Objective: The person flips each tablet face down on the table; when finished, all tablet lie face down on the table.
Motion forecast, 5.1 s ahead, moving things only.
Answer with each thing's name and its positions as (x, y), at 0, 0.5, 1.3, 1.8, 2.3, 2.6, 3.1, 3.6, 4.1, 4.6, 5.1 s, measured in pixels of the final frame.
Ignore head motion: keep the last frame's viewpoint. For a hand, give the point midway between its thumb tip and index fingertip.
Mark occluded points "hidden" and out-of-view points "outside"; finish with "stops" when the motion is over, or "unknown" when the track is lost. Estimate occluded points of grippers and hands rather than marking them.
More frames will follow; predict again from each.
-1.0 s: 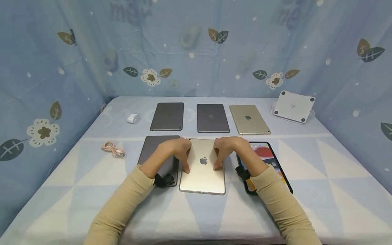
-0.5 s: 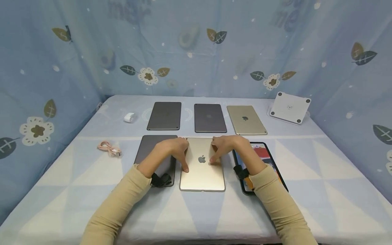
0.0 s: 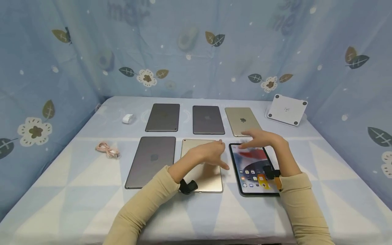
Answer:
dark gray tablet with black bezel and colorful screen: (256, 169) (257, 168) (255, 168) (251, 164) (253, 158) (262, 157) (262, 155) (255, 155) (244, 156) (242, 159) (252, 163)
left hand: (224, 158) (236, 168) (235, 168) (230, 168) (233, 165) (243, 162) (251, 162) (253, 137) (238, 145) (230, 149) (229, 163)
right hand: (237, 140) (259, 146) (260, 149) (258, 144) (261, 136) (267, 133) (266, 133) (255, 141) (246, 150) (247, 150) (256, 153)

